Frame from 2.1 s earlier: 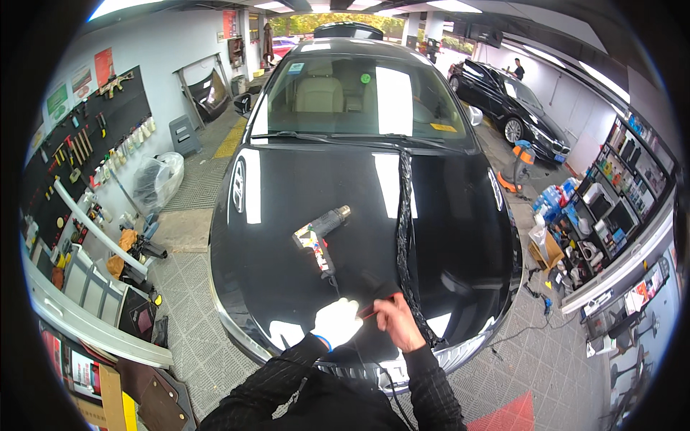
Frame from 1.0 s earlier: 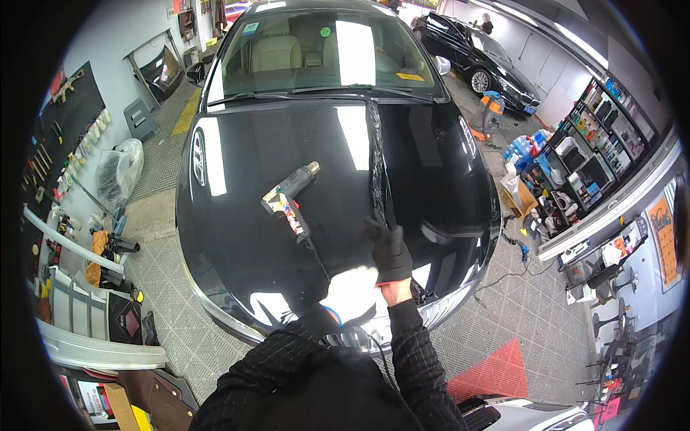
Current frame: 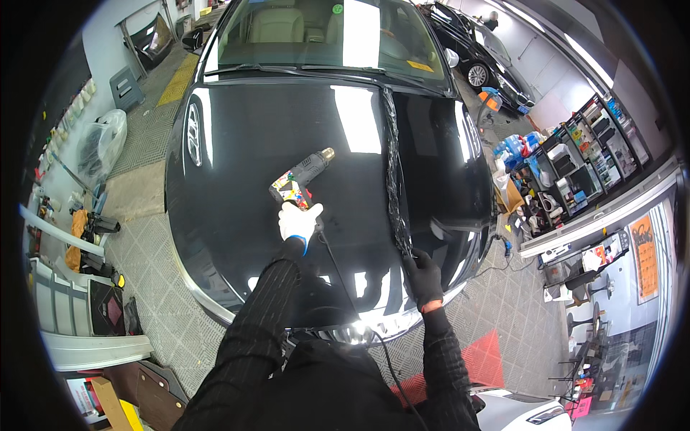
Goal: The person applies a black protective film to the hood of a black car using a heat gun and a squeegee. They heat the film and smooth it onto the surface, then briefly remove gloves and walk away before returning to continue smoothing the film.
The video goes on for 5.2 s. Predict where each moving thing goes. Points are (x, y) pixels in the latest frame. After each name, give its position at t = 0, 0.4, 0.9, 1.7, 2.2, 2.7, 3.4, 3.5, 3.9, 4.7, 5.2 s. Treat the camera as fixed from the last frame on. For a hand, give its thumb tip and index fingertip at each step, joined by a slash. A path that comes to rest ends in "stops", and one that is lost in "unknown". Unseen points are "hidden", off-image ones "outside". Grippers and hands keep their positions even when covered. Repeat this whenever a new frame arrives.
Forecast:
sticker-covered heat gun: (295, 185) (292, 182) (292, 209) (300, 239) (264, 215) (271, 227) (266, 132) (260, 102) (236, 53) (206, 74) (281, 71)
bunched black protective film: (395, 189) (391, 186) (386, 206) (393, 201) (396, 185) (420, 193) (406, 197) stops
left hand: (320, 208)/(294, 209) (310, 198)/(304, 198) (288, 226)/(296, 210) (305, 273)/(307, 261) (279, 253)/(282, 230) (282, 267)/(288, 248) (272, 157)/(280, 146) (270, 118)/(281, 109) (247, 55)/(267, 45) (209, 92)/(232, 85) (286, 96)/(293, 88)
right hand: (406, 258)/(412, 251) (404, 265)/(402, 262) (427, 275)/(423, 273) (416, 290)/(439, 277) (392, 231)/(412, 214) (425, 217)/(429, 218) (359, 293)/(360, 271) (334, 334)/(329, 316) (330, 334)/(332, 328) (245, 328)/(248, 327) (306, 320)/(302, 320)

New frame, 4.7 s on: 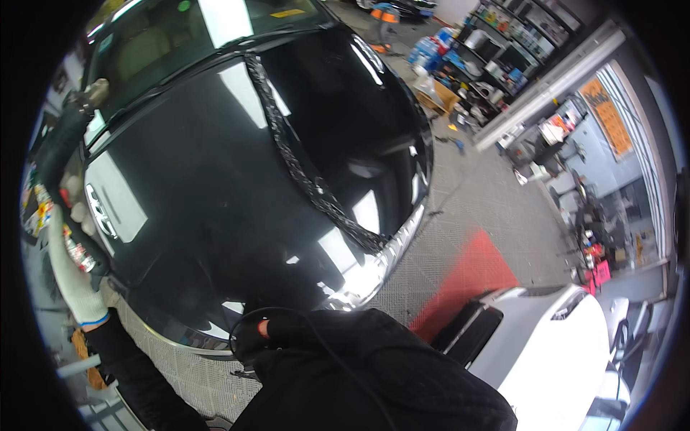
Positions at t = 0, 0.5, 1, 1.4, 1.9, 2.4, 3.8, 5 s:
sticker-covered heat gun: (56, 189) (98, 138) (143, 105) (153, 127) (170, 131) (193, 115) (197, 85) (188, 93)
bunched black protective film: (293, 164) (293, 164) (293, 164) (280, 124) (293, 117) (295, 122) (288, 115) (279, 107)
left hand: (62, 205)/(76, 179) (110, 158)/(119, 140) (157, 109)/(159, 100) (168, 140)/(171, 130) (184, 144)/(188, 135) (210, 128)/(212, 123) (212, 101)/(213, 102) (201, 107)/(202, 109)
right hand: (235, 355)/(239, 351) (278, 321)/(278, 321) (277, 95)/(293, 64) (278, 87)/(292, 80) (283, 83)/(289, 86) (282, 88)/(284, 91) (270, 84)/(275, 87) (275, 82)/(277, 85)

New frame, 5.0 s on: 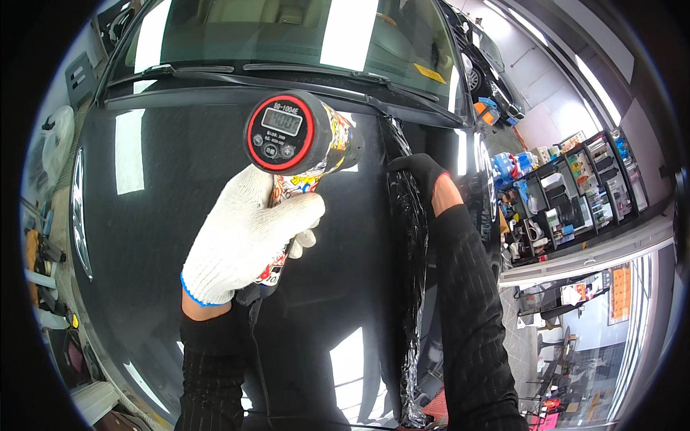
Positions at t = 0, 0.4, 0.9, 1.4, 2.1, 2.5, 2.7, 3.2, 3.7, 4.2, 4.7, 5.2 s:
sticker-covered heat gun: (300, 148) (308, 159) (299, 157) (298, 156) (296, 153) (295, 151) (295, 150) (282, 143) (278, 139) (285, 138) (285, 137) (270, 128)
bunched black protective film: (414, 256) (411, 254) (405, 248) (400, 247) (388, 245) (383, 244) (380, 244) (395, 244) (373, 240) (369, 239) (350, 239) (390, 235)
left hand: (316, 206)/(309, 198) (319, 216)/(313, 208) (313, 215)/(307, 208) (310, 215)/(305, 208) (312, 215)/(304, 206) (311, 212)/(301, 206) (308, 213)/(300, 207) (298, 203)/(293, 200) (297, 201)/(292, 195) (303, 201)/(296, 195) (300, 200)/(295, 192) (292, 187)/(288, 177)
right hand: (392, 166)/(391, 170) (392, 168)/(394, 171) (395, 164)/(401, 165) (396, 167)/(394, 168) (391, 160)/(394, 162) (392, 158)/(394, 162) (391, 154)/(391, 157) (396, 145)/(405, 148) (396, 140)/(402, 142) (396, 133)/(396, 136) (393, 128)/(390, 131) (396, 127)/(402, 129)

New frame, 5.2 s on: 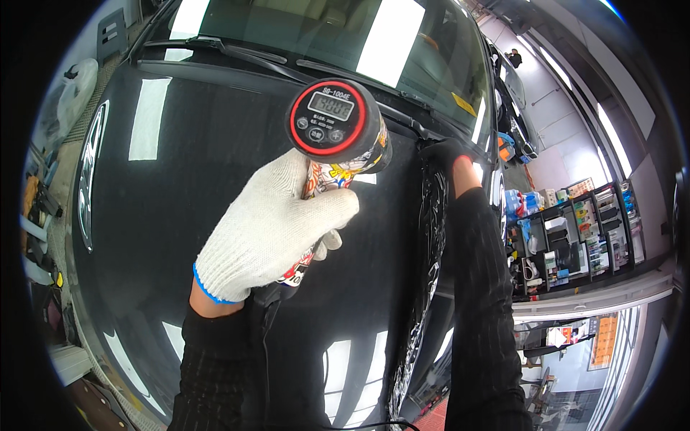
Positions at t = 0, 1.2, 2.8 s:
sticker-covered heat gun: (337, 136) (338, 82) (350, 106)
left hand: (355, 203)/(342, 189) (361, 100)/(354, 110) (367, 153)/(356, 157)
right hand: (427, 152)/(432, 156) (423, 154)/(427, 153) (425, 144)/(423, 144)

